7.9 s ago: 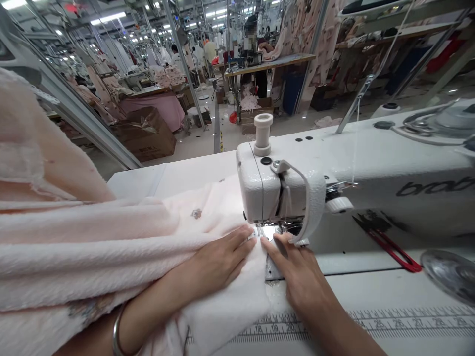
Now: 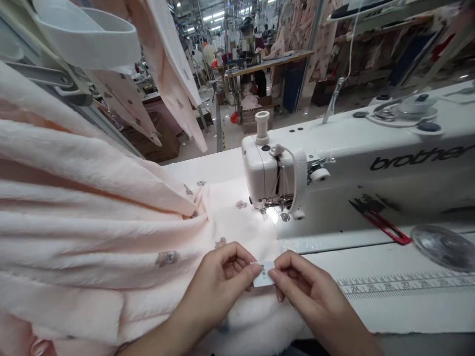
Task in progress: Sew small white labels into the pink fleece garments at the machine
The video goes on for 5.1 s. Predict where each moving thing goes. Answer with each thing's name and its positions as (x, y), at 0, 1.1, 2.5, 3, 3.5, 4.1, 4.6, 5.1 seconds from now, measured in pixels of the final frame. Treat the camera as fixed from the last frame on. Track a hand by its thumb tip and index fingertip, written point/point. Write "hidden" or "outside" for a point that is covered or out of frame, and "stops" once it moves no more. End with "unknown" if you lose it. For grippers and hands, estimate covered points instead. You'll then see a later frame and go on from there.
pink fleece garment: (134, 237) (166, 232) (162, 232) (159, 227) stops
small white label: (263, 274) (273, 244) (273, 242) (266, 228) (267, 226) (266, 226) (262, 220) (264, 219)
left hand: (265, 263)/(257, 273) (269, 236)/(265, 243) (266, 278)/(277, 249) (260, 261)/(266, 234) (261, 261)/(266, 235) (260, 260)/(266, 234) (258, 254)/(264, 231) (257, 250)/(262, 230)
right hand: (273, 268)/(277, 282) (282, 262)/(279, 243) (281, 263)/(277, 241) (279, 236)/(271, 226) (300, 239)/(275, 221) (296, 251)/(273, 229) (287, 238)/(268, 223) (290, 243)/(269, 223)

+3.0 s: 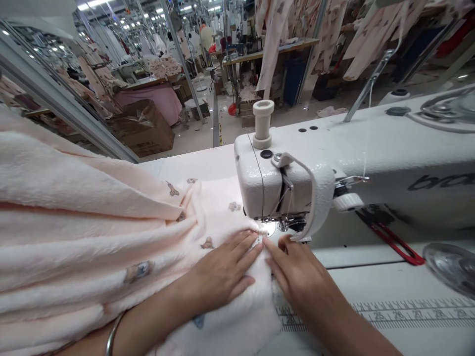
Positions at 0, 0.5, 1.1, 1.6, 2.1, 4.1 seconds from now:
pink fleece garment: (137, 237) (141, 236) (140, 241) (140, 238) (141, 236) (179, 202)
small white label: (262, 240) (263, 238) (262, 238) (258, 230) (259, 230) hidden
left hand: (254, 280)/(261, 247) (255, 281)/(261, 249) (253, 279)/(262, 248) (252, 272)/(259, 244) (250, 267)/(257, 242) unknown
right hand: (276, 253)/(267, 238) (301, 257)/(272, 233) (295, 270)/(269, 243) (285, 255)/(264, 235) (288, 260)/(265, 235) unknown

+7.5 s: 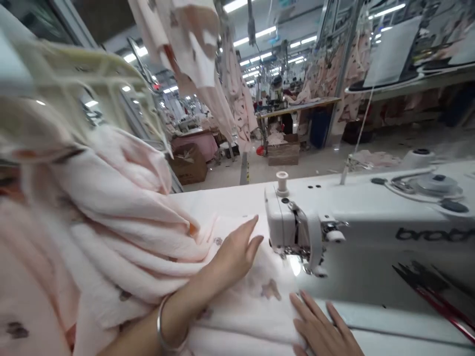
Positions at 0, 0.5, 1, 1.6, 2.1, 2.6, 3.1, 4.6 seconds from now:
pink fleece garment: (156, 252) (149, 254) (139, 257) (139, 257) (189, 260) (196, 259) (198, 259) (193, 252)
small white label: hidden (178, 155) (281, 319) (272, 306) (295, 291) (295, 290) (295, 289) (288, 278)
left hand: (260, 235)/(262, 218) (179, 153)/(178, 154) (290, 347)/(282, 350) (266, 295)/(259, 302) (294, 284)/(288, 290) (291, 284)/(287, 290) (290, 285)/(286, 291) (278, 313)/(289, 288)

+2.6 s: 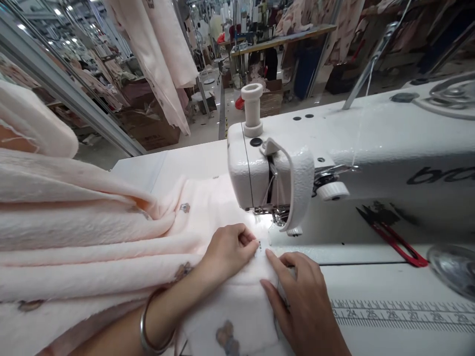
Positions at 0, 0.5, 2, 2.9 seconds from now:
pink fleece garment: (134, 242) (138, 242) (129, 234) (137, 229)
small white label: (263, 248) (262, 248) (257, 237) (256, 224)
left hand: (259, 243)/(255, 248) (258, 244)/(254, 249) (245, 271)/(258, 246) (242, 252)/(254, 234)
right hand: (269, 280)/(269, 253) (270, 281)/(269, 252) (298, 267)/(263, 240) (292, 249)/(263, 227)

